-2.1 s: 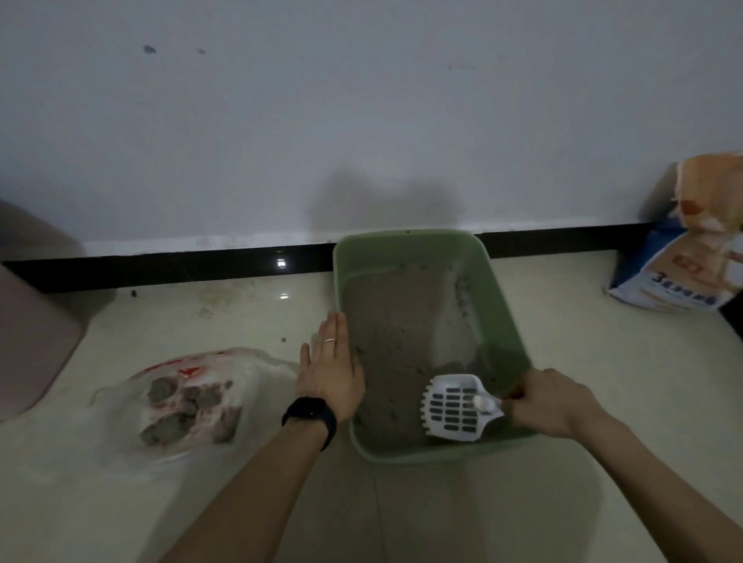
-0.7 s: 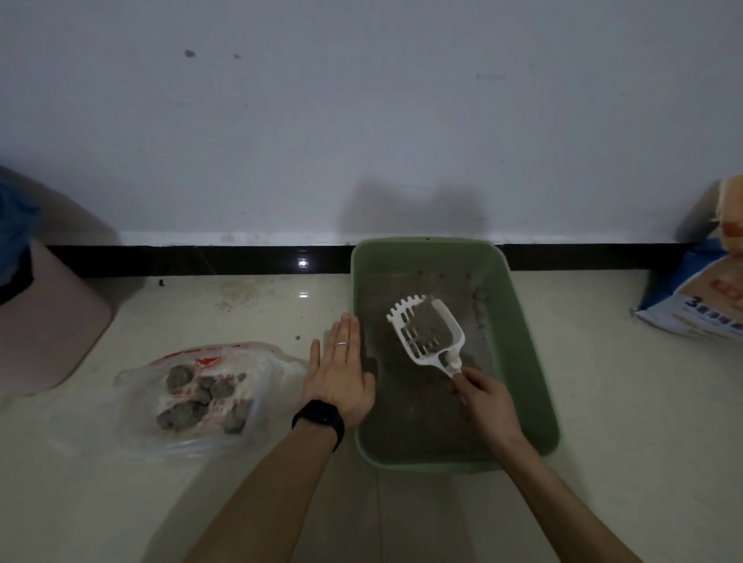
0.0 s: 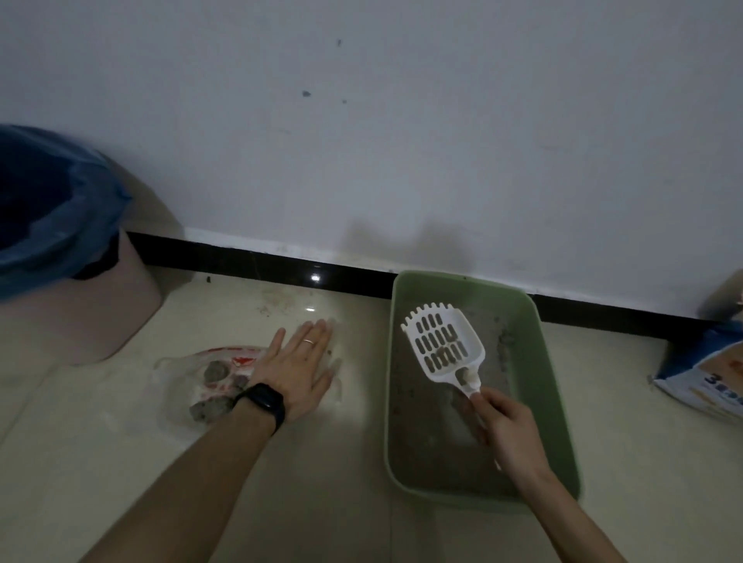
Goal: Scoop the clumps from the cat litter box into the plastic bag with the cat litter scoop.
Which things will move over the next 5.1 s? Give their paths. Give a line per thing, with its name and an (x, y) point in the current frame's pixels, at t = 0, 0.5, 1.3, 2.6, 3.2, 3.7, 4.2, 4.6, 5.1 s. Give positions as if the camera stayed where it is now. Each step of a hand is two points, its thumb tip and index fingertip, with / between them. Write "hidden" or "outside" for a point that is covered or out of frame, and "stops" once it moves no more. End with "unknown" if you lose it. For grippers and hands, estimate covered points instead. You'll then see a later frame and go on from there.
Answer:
white slotted litter scoop: (448, 349) (262, 391) (309, 361) (491, 346) (495, 347) (489, 366) (408, 349) (272, 380) (261, 365)
left hand: (332, 365)/(327, 320) (205, 418)/(201, 356) (220, 398)/(210, 341) (414, 376)/(402, 325) (412, 379)/(400, 327) (401, 388)/(397, 340) (253, 359)/(251, 316) (203, 401)/(204, 347) (198, 410)/(186, 352)
right hand: (472, 395)/(460, 407) (307, 408)/(298, 400) (345, 389)/(335, 399) (494, 373)/(484, 370) (504, 387)/(492, 392) (501, 410)/(489, 414) (435, 397)/(423, 401) (309, 405)/(299, 390) (299, 385)/(290, 379)

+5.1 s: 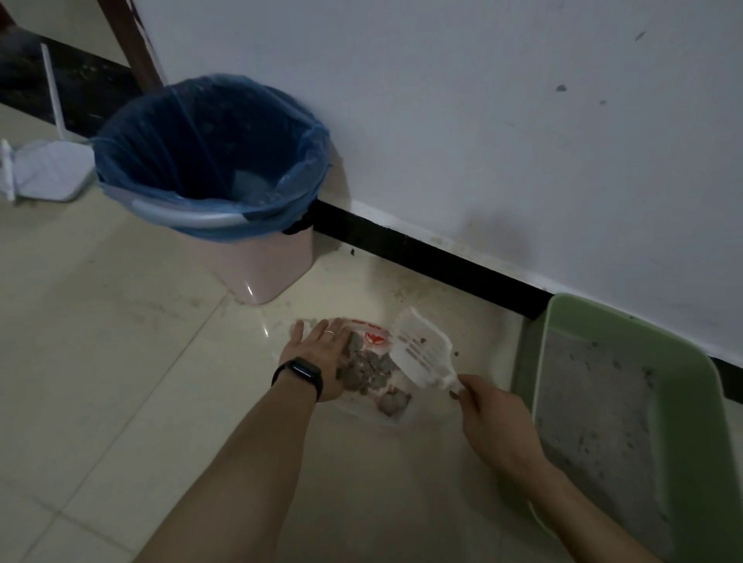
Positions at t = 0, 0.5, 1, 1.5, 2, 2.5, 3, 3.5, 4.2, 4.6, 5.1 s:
white slotted litter scoop: (425, 354) (549, 375) (431, 371) (391, 365) (470, 353) (706, 477) (680, 378) (670, 450) (688, 382) (669, 447) (611, 362)
left hand: (350, 375)/(347, 318) (422, 357)/(427, 310) (408, 329)/(411, 318) (381, 375)/(376, 345) (418, 317)/(412, 289) (566, 401)/(549, 352) (557, 403)/(557, 352) (552, 401)/(549, 351) (551, 405)/(545, 353) (551, 401)/(544, 351) (548, 407)/(542, 355)
right hand: (464, 387)/(451, 377) (581, 428)/(565, 425) (484, 434)/(468, 400) (441, 418)/(419, 384) (501, 398)/(487, 384) (727, 522)/(714, 524) (695, 403)/(690, 413) (728, 541)/(704, 494) (723, 409)/(722, 417) (720, 460)/(706, 456) (649, 376)/(642, 380)

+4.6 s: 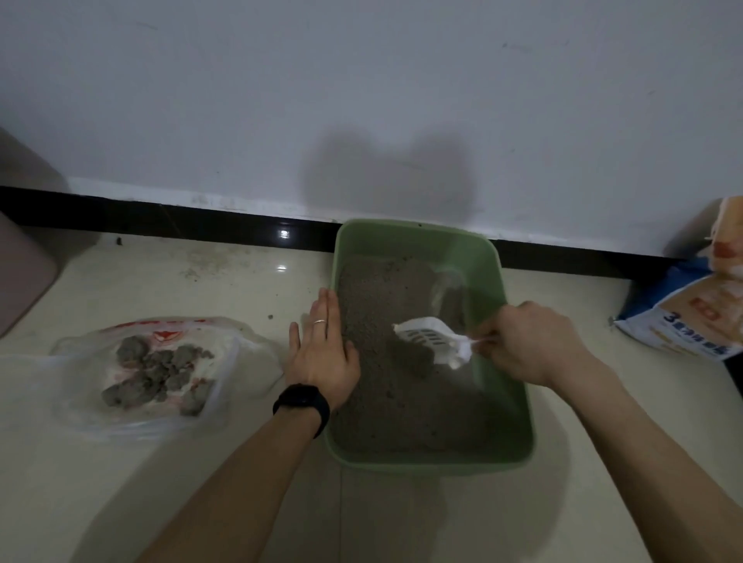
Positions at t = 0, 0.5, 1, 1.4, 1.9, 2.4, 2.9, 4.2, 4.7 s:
white slotted litter scoop: (439, 340) (395, 276) (448, 348) (462, 415) (397, 420) (384, 404) (382, 388) (199, 355) (187, 345)
left hand: (346, 336)/(324, 289) (342, 343)/(319, 294) (343, 337)/(321, 288) (344, 336)/(325, 288) (352, 335)/(331, 292) (349, 334)/(329, 291) (334, 341)/(327, 301) (116, 380)/(112, 319) (108, 398)/(95, 331)
right hand: (473, 337)/(468, 336) (425, 278)/(425, 284) (480, 354)/(469, 351) (505, 413)/(512, 411) (431, 418)/(441, 434) (419, 414)/(415, 423) (419, 405)/(411, 401) (261, 374)/(241, 362) (252, 375)/(235, 357)

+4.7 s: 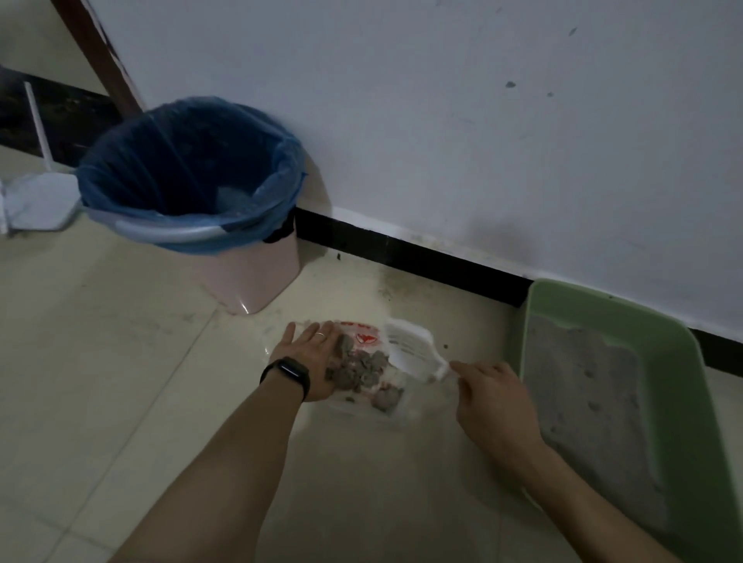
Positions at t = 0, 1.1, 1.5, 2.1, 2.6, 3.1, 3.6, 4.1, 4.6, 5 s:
white slotted litter scoop: (418, 352) (636, 435) (603, 368) (612, 368) (619, 376) (639, 403) (573, 361) (402, 362) (419, 352) (558, 372)
left hand: (340, 375)/(339, 321) (530, 385)/(530, 336) (526, 389)/(527, 338) (526, 390)/(527, 338) (525, 384)/(528, 336) (545, 398)/(540, 342) (430, 358)/(440, 308) (337, 371)/(343, 320) (343, 373)/(340, 320) (415, 357)/(414, 309)
right hand: (472, 393)/(452, 373) (656, 471)/(649, 480) (601, 403)/(590, 404) (617, 401)/(616, 391) (623, 428)/(612, 416) (651, 463)/(638, 448) (605, 424)/(588, 414) (452, 398)/(433, 373) (460, 386)/(448, 371) (599, 428)/(588, 424)

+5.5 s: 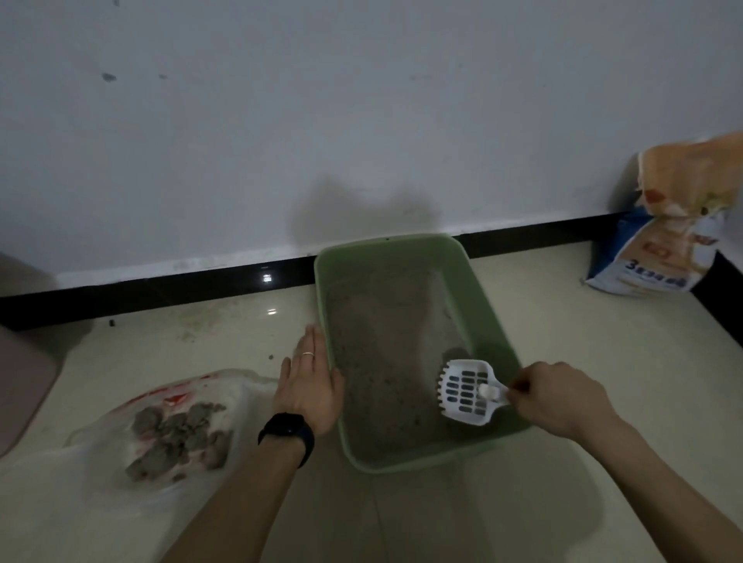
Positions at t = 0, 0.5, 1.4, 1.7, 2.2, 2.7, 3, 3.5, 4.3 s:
white slotted litter scoop: (474, 392) (387, 380) (409, 305) (421, 319) (426, 324) (412, 325) (322, 338) (204, 408) (436, 352)
left hand: (333, 362)/(312, 325) (337, 368)/(317, 326) (335, 366)/(315, 325) (334, 365)/(314, 325) (339, 362)/(327, 324) (327, 369)/(321, 327) (212, 391)/(203, 343) (145, 478)/(128, 409) (286, 361)/(264, 322)
right hand: (508, 386)/(516, 392) (406, 395)/(411, 412) (430, 340)/(422, 357) (444, 354)/(436, 373) (454, 358)/(444, 372) (442, 360)/(431, 377) (365, 366)/(358, 385) (288, 438)/(258, 413) (469, 364)/(468, 377)

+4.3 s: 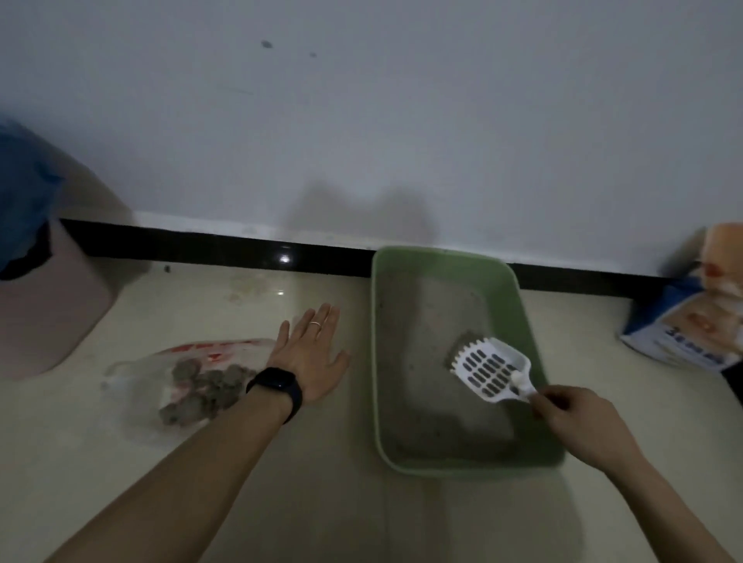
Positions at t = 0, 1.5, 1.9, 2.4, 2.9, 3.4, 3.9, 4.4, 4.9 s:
white slotted litter scoop: (496, 373) (441, 324) (452, 308) (466, 327) (470, 339) (471, 350) (467, 345) (312, 346) (260, 363)
left hand: (347, 344)/(332, 302) (398, 350)/(383, 296) (397, 352)/(381, 298) (398, 348)/(387, 300) (403, 361)/(391, 311) (404, 363)/(391, 313) (384, 354)/(378, 312) (223, 396)/(209, 335) (198, 424)/(182, 351)
right hand: (530, 393)/(525, 405) (448, 337)/(440, 351) (461, 340)/(451, 352) (481, 369)/(472, 385) (487, 385)/(476, 398) (491, 392)/(479, 410) (490, 387)/(478, 410) (352, 386)/(346, 386) (318, 394)/(302, 368)

